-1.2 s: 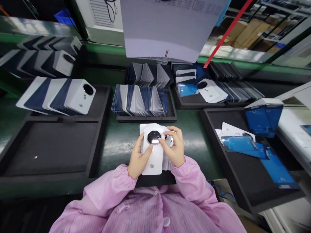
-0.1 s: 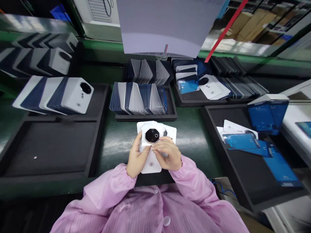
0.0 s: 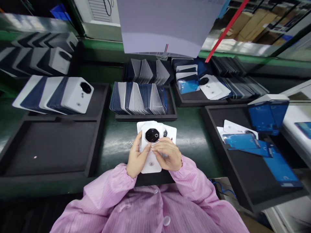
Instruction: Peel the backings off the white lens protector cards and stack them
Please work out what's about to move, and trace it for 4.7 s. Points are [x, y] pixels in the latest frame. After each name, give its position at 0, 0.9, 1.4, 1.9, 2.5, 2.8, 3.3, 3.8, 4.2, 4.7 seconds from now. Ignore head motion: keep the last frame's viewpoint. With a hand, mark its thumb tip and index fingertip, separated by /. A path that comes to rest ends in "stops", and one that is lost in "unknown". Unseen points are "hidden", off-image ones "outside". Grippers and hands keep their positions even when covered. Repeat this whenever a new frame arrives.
white phone back cover: [152, 149] [154, 151] [159, 150] [168, 147] [168, 142] [168, 142] [168, 142] [168, 142] [168, 142] hidden
white phone back cover: hidden hidden hidden [150, 147] [153, 150] [153, 150] [152, 148] [151, 147] [151, 147] [159, 148]
right hand: [156, 151]/[155, 150] [157, 141]/[165, 125] [168, 134]/[175, 126] [174, 132]/[177, 126] [159, 137]/[162, 133] [161, 136]/[164, 133] [157, 145]/[156, 147] [156, 148]/[154, 148] [156, 148]/[153, 149] [165, 136]/[171, 124]

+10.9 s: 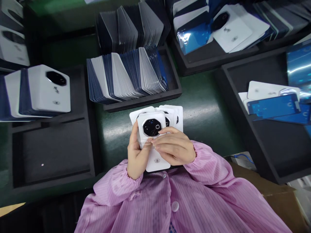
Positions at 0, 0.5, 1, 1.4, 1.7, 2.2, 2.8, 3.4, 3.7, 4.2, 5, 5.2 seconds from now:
stack of white phone back covers: [151, 139] [152, 141] [154, 142] [158, 148] [157, 148] [152, 145] stops
white phone back cover: [154, 141] [154, 143] [156, 144] [158, 148] [158, 149] [154, 144] [154, 146] [154, 147] stops
small piece of red tape: hidden hidden hidden hidden outside outside [180, 73] [153, 135] [151, 136] [150, 133] [146, 132] [147, 132]
left hand: [151, 139]/[138, 120] [152, 137]/[139, 119] [151, 137]/[141, 119] [151, 138]/[139, 120] [151, 139]/[141, 120] [148, 135]/[137, 117] [150, 137]/[153, 130] [151, 137]/[154, 137] [151, 137]/[154, 137] [152, 139]/[141, 123] [152, 139]/[134, 119] [152, 139]/[134, 119]
right hand: [158, 149]/[154, 150] [159, 147]/[154, 148] [171, 132]/[172, 121] outside outside outside [157, 136]/[147, 136] [162, 136]/[151, 129] [153, 140]/[151, 139] [154, 130]/[150, 134] [149, 131]/[146, 135] [150, 131]/[146, 135]

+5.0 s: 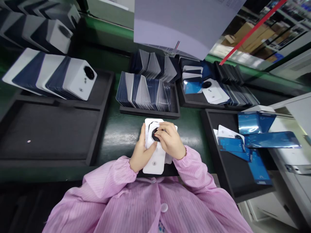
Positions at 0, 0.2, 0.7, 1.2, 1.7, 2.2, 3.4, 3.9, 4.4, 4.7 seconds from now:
white phone back cover: [155, 149] [155, 149] [155, 149] [155, 149] [155, 148] [156, 149] [181, 132] [177, 96] [170, 97] [171, 98]
small piece of red tape: [155, 135] [155, 135] [155, 135] [155, 134] [155, 136] [155, 135] [184, 119] [178, 86] hidden hidden
right hand: [158, 134]/[154, 137] [158, 134]/[155, 137] [159, 135]/[155, 137] [157, 135]/[155, 134] [159, 135]/[160, 123] [159, 133]/[162, 122] [188, 128]/[183, 129] [176, 93]/[178, 93] [169, 91]/[170, 90] [177, 101]/[173, 99]

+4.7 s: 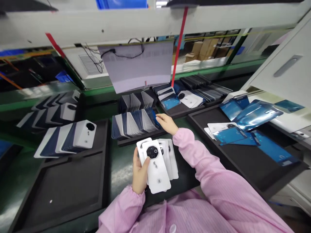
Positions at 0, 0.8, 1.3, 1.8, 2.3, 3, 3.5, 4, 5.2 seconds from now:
stack of white phone back covers: [155, 166] [155, 164] [154, 163] [155, 163] [152, 161] [149, 161] stops
white phone back cover: [156, 166] [156, 164] [154, 162] [154, 162] [151, 160] [148, 160] [147, 159] [147, 159] [163, 156]
left hand: [148, 155]/[137, 147] [154, 160]/[142, 147] [151, 157]/[140, 146] [154, 162]/[143, 149] [149, 156]/[139, 146] [147, 156]/[138, 146] [147, 156]/[138, 145] [147, 156]/[138, 145] [146, 153]/[138, 145]
right hand: [156, 120]/[153, 119] [157, 150]/[158, 148] [157, 153]/[156, 156] [157, 148]/[158, 149] [154, 158]/[155, 161] [153, 162]/[155, 163] [153, 164]/[155, 164] [153, 164]/[154, 164] [165, 140]/[166, 137]

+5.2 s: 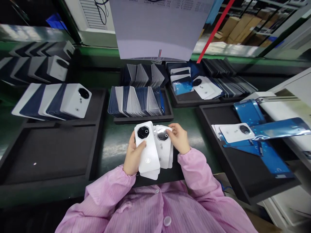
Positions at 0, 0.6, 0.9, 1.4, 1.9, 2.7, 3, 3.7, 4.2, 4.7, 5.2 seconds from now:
white phone back cover: [147, 147] [151, 150] [151, 150] [149, 149] [147, 147] [148, 147] [148, 148] [155, 148] [163, 145] [166, 151] [166, 151]
left hand: [146, 139]/[138, 128] [150, 146]/[143, 131] [149, 146]/[142, 131] [148, 142]/[140, 129] [145, 140]/[138, 127] [145, 142]/[137, 128] [146, 142]/[138, 128] [150, 144]/[142, 131] [142, 139]/[131, 128] [150, 148]/[143, 133] [146, 141]/[136, 128]
right hand: [168, 129]/[170, 127] [154, 135]/[158, 133] [156, 134]/[159, 134] [153, 142]/[154, 144] [150, 150]/[151, 150] [150, 153]/[149, 155] [150, 153]/[149, 154] [158, 135]/[161, 124] [167, 128]/[169, 124] [156, 138]/[159, 135] [152, 150]/[151, 152]

